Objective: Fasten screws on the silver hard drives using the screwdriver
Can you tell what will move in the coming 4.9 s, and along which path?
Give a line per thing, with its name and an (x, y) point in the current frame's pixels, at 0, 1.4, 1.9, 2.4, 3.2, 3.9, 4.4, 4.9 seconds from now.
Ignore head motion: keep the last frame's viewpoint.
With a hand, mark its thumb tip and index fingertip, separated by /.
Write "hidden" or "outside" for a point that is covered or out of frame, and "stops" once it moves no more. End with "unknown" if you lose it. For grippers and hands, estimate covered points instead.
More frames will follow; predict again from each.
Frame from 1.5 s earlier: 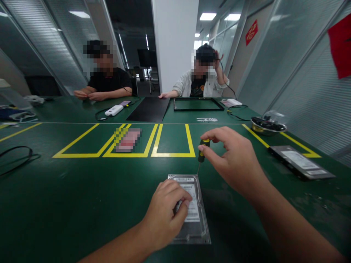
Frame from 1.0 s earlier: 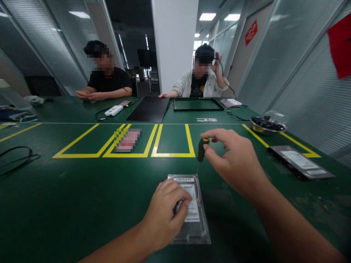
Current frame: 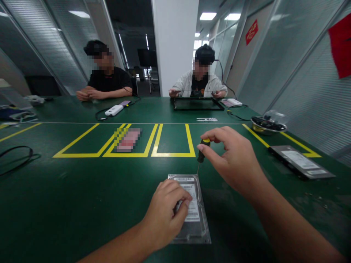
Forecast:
black and yellow screwdriver: (201, 155) (202, 155) (202, 154) (202, 155) (202, 155) (201, 154) (215, 131) (250, 143)
left hand: (185, 202)/(191, 205) (186, 201)/(191, 205) (186, 201)/(191, 204) (185, 201)/(191, 205) (185, 202)/(191, 207) (197, 230)/(198, 210) (203, 253)/(203, 210) (206, 250)/(204, 205)
right hand: (202, 146)/(203, 141) (204, 145)/(204, 142) (209, 144)/(201, 139) (203, 145)/(203, 141) (205, 144)/(203, 140) (204, 148)/(201, 140) (222, 132)/(223, 115) (248, 150)/(255, 143)

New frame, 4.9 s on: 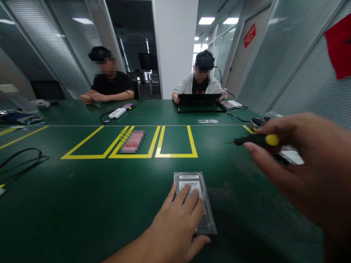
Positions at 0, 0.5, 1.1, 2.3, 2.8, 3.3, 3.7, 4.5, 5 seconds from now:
black and yellow screwdriver: (248, 140) (244, 170) (246, 166) (250, 168) stops
left hand: (211, 245)/(207, 203) (212, 240)/(207, 200) (212, 238)/(207, 198) (214, 238)/(208, 198) (212, 238)/(208, 198) (211, 227)/(206, 199) (192, 197)/(199, 192) (180, 182)/(182, 185) (181, 178)/(183, 180)
right hand: (248, 148)/(254, 142) (247, 177)/(251, 178) (250, 174)/(254, 175) unknown

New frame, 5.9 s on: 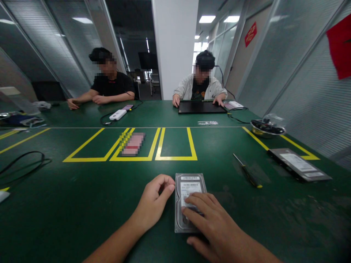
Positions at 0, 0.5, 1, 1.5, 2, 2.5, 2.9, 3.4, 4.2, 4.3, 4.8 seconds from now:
black and yellow screwdriver: (248, 172) (248, 172) (248, 172) (248, 172) (248, 172) (248, 172) (244, 169) (244, 163) (182, 182) (183, 180) (183, 179)
left hand: (174, 183)/(174, 188) (177, 193)/(178, 197) (176, 195)/(177, 200) (178, 196)/(179, 201) (178, 197)/(179, 202) (177, 198)/(179, 200) stops
right hand: (193, 239)/(180, 214) (196, 235)/(182, 205) (196, 232)/(182, 206) (196, 233)/(182, 207) (196, 233)/(182, 207) (220, 180)/(218, 173) (245, 176)/(246, 171) (253, 157)/(260, 149) (189, 182)/(186, 169) (192, 178)/(189, 164) (191, 177)/(188, 164)

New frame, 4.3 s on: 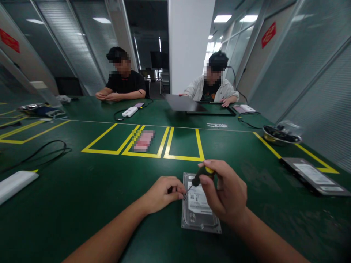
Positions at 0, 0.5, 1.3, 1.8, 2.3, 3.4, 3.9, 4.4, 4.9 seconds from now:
black and yellow screwdriver: (199, 178) (198, 178) (195, 180) (193, 180) (189, 179) (189, 181) stops
right hand: (203, 178)/(203, 165) (202, 177)/(201, 165) (200, 180)/(199, 168) (197, 178)/(195, 169) (195, 177)/(187, 167) (190, 179)/(187, 173) stops

